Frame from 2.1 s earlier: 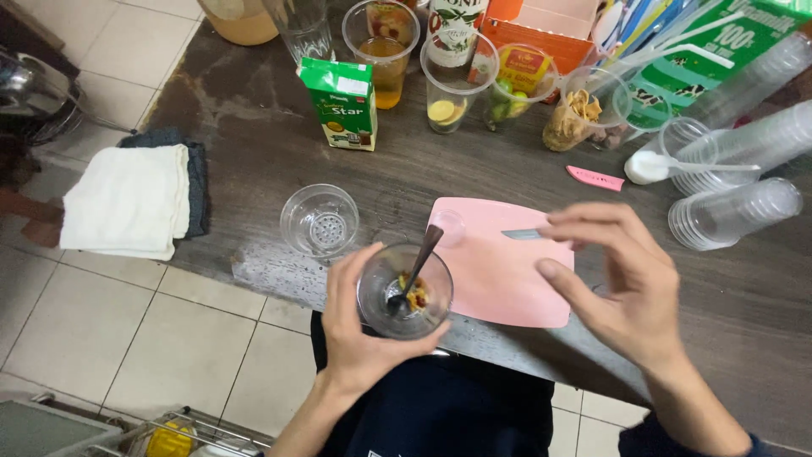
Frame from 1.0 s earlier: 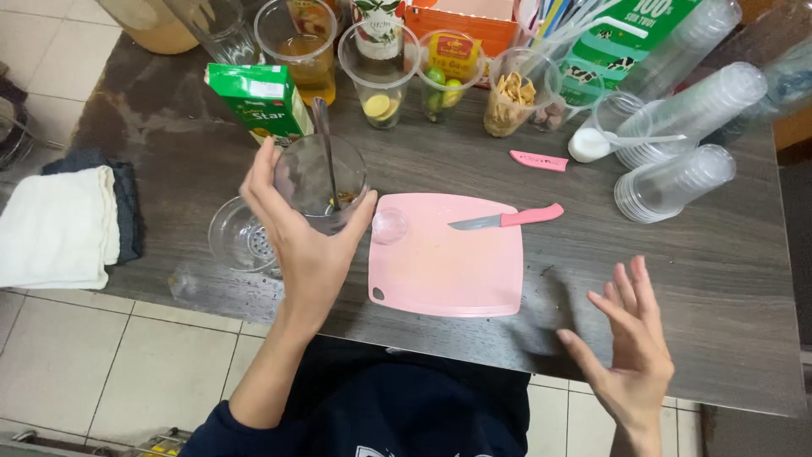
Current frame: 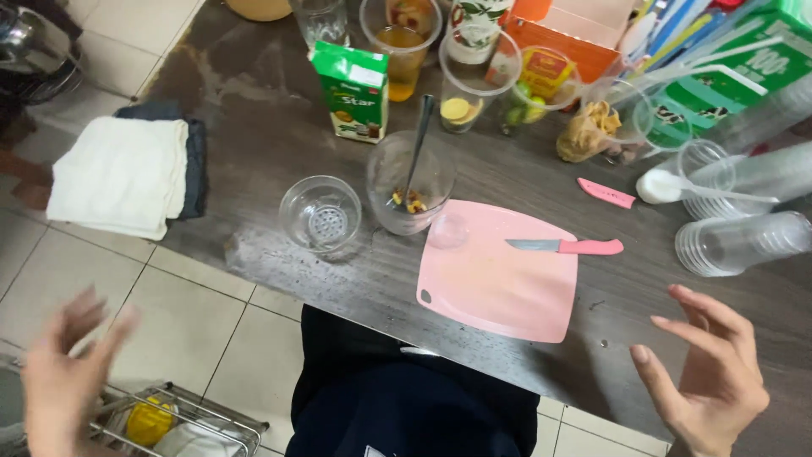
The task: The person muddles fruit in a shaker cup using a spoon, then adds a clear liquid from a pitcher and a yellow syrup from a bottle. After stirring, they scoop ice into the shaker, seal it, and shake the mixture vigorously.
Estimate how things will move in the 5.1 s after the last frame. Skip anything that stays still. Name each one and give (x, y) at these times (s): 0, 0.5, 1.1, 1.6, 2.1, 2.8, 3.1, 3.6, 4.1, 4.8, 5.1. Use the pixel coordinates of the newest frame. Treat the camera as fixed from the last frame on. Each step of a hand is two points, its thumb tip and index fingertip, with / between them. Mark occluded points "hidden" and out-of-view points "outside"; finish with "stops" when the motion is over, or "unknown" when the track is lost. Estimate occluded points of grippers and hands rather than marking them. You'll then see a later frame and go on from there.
clear plastic shaker cup: (410, 183) (410, 183) (410, 183) (410, 184) (419, 233) (414, 210) (414, 214) (417, 240) (429, 242) (435, 243) (429, 259)
long metal spoon: (416, 152) (416, 152) (416, 152) (412, 158) (418, 232) (423, 236) (406, 236) (429, 252) (436, 229) (436, 236) (446, 239)
left hand: (136, 322)/(92, 299) (166, 242)/(138, 220) (336, 251)/(296, 157) (422, 234)/(396, 156) (427, 290)/(419, 185) (422, 268)/(405, 164) (421, 269)/(409, 166) (415, 295)/(422, 192) (436, 301)/(428, 194) (450, 297)/(420, 193) (437, 306)/(436, 209)
right hand: (638, 343)/(662, 322) (635, 333)/(652, 317) (598, 210)/(603, 196) (407, 136)/(410, 119) (462, 275)/(432, 257) (451, 249)/(435, 248) (423, 253)/(416, 250) (465, 252)/(438, 256) (471, 253)/(445, 251) (450, 257)/(445, 251) (480, 265)/(455, 259)

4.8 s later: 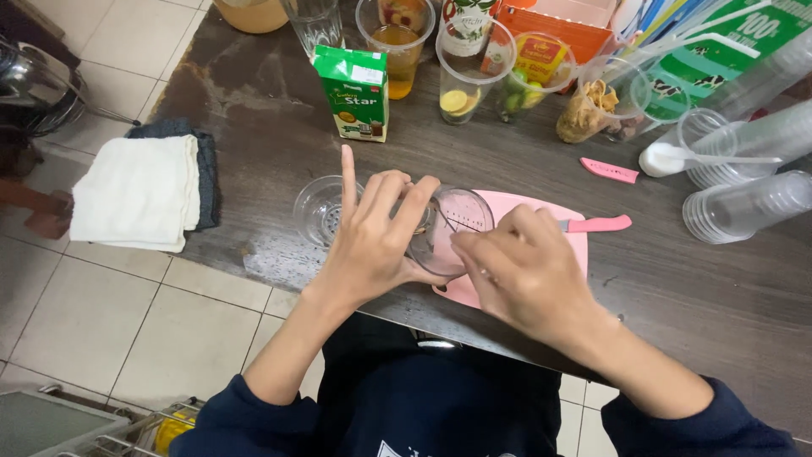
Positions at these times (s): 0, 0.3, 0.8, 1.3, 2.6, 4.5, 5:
clear plastic shaker cup: (449, 231) (445, 247) (440, 241) (440, 240) (426, 183) (425, 191) (425, 191)
long metal spoon: (449, 225) (460, 226) (443, 239) (445, 242) (451, 186) (443, 158) (456, 183)
translucent plastic pitcher: (251, 13) (251, 13) (251, 13) (251, 13) (251, 13) (202, 37) (281, 75)
left hand: (469, 282)/(431, 184) (456, 293)/(448, 198) (434, 287)/(449, 194) (434, 287)/(447, 191) (440, 239)/(420, 136) outside outside/(186, 22)
right hand: (465, 243)/(460, 238) (496, 248)/(471, 244) (476, 241)/(457, 253) (470, 244)/(451, 254) (453, 168)/(467, 169) (505, 148)/(512, 78) (456, 158)/(443, 142)

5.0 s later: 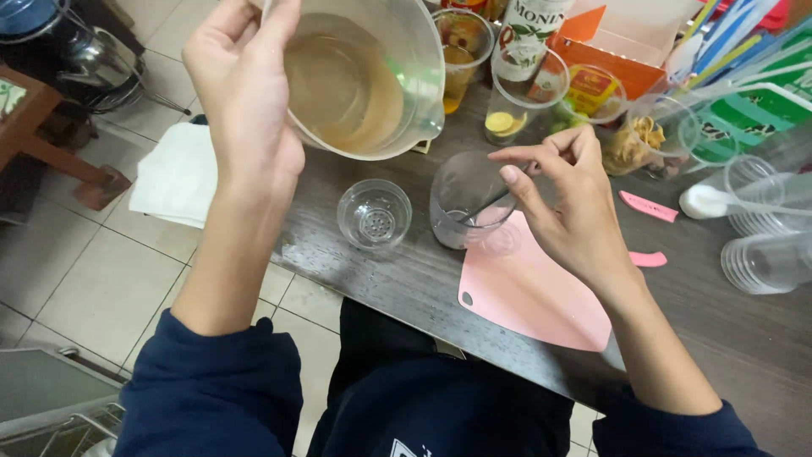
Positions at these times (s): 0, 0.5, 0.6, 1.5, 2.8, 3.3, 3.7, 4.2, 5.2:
long metal spoon: (499, 196) (504, 204) (502, 205) (547, 196) (538, 194) (541, 197) (542, 196) (480, 208) (474, 207)
translucent plastic pitcher: (353, 76) (369, 100) (375, 102) (410, 121) (433, 132) (435, 134) (435, 133) (410, 131) (242, 55)
left hand: outside/(288, 20) (316, 52)/(312, 17) (320, 69)/(318, 30) (342, 99)/(364, 30) (392, 55)/(380, 49) (394, 38)/(336, 100) (390, 35)/(336, 102) (352, 86)/(358, 54) (165, 9)/(167, 12)
right hand: (506, 171)/(494, 154) (529, 177)/(517, 192) (522, 181)/(517, 195) (613, 191)/(601, 190) (573, 197)/(567, 191) (576, 202)/(567, 193) (579, 203)/(569, 192) (500, 201)/(497, 201) (482, 192)/(480, 197)

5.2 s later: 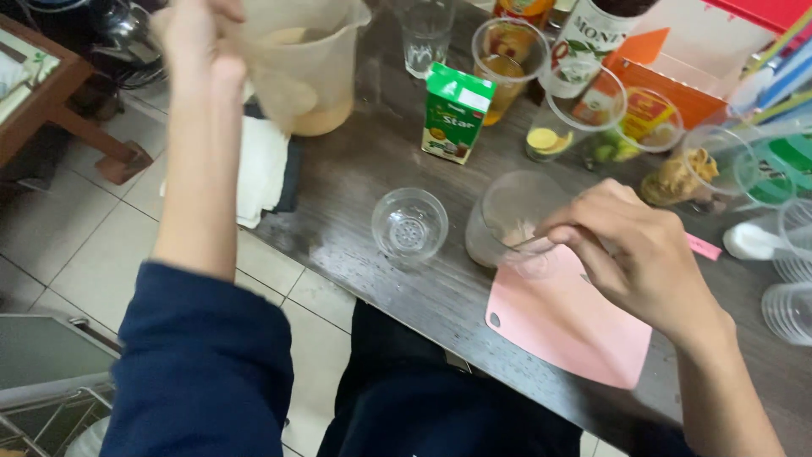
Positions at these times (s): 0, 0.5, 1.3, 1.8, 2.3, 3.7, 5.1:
clear plastic shaker cup: (514, 225) (514, 225) (514, 225) (514, 225) (522, 240) (524, 259) (518, 255)
long metal spoon: (530, 240) (516, 179) (546, 161) (569, 211) (576, 244) (595, 256) (588, 262)
translucent plastic pitcher: (304, 61) (346, 39) (393, 13) stops
right hand: (552, 232)/(546, 235) (570, 225)/(553, 215) (560, 204)/(543, 211) (566, 230)/(561, 243) (564, 283)/(546, 263) (580, 279)/(564, 270) (542, 306)/(550, 274)

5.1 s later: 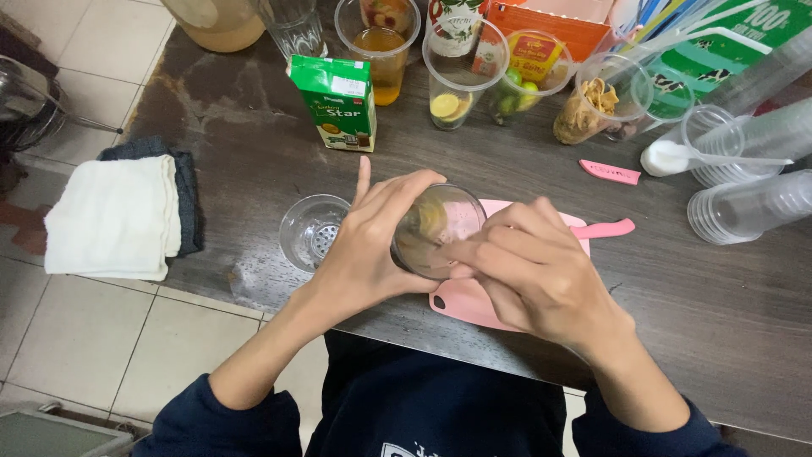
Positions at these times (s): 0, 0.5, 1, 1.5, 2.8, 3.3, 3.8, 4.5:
clear plastic shaker cup: (438, 232) (436, 231) (432, 224) (409, 195) stops
long metal spoon: (444, 249) (439, 219) (511, 258) (519, 238) (544, 276) (545, 273) (539, 277) (539, 277)
glass bottle of yellow syrup: (384, 13) (384, 13) (384, 13) (384, 13) outside outside (14, 71) (177, 222)
left hand: (457, 286)/(441, 182) (448, 284)/(439, 183) (447, 276)/(432, 176) (428, 249)/(405, 149) outside unknown
right hand: (443, 291)/(447, 254) (475, 232)/(457, 232) (612, 338)/(578, 295) (638, 292)/(591, 268) (578, 312)/(583, 300) (582, 305)/(594, 291) (797, 256)/(744, 249) (384, 127)/(403, 118)

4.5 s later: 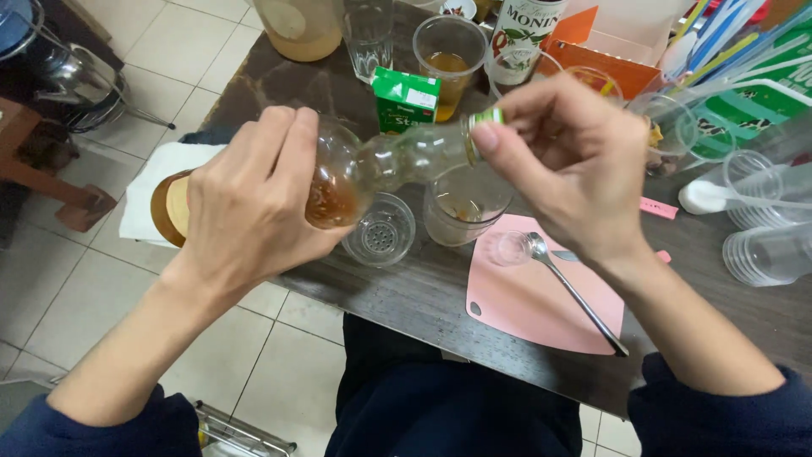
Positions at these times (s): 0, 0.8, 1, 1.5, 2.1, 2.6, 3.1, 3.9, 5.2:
long metal spoon: (576, 294) (576, 294) (576, 294) (576, 294) (576, 294) (576, 294) (587, 283) (689, 274) (576, 241)
glass bottle of yellow syrup: (298, 184) (328, 188) (335, 200) (325, 187) (321, 193) (280, 190) (284, 186) (270, 181) (273, 173)
green bottle cap: (486, 131) (515, 147) (525, 153) (507, 168) (601, 218) (539, 299) stops
left hand: (361, 176)/(308, 121) (369, 229)/(356, 137) (358, 252)/(350, 150) (371, 214)/(339, 131) (361, 207)/(333, 141) (327, 192)/(299, 138) (330, 193)/(303, 140) (309, 179)/(296, 132) (306, 177)/(316, 117)
right hand: (476, 126)/(491, 121) (529, 98)/(562, 168) (501, 175)/(524, 132) (494, 203)/(499, 133) (583, 238)/(622, 215) (561, 317)/(584, 302) (622, 329)/(637, 324) (808, 330)/(775, 338) (630, 264)/(627, 272)

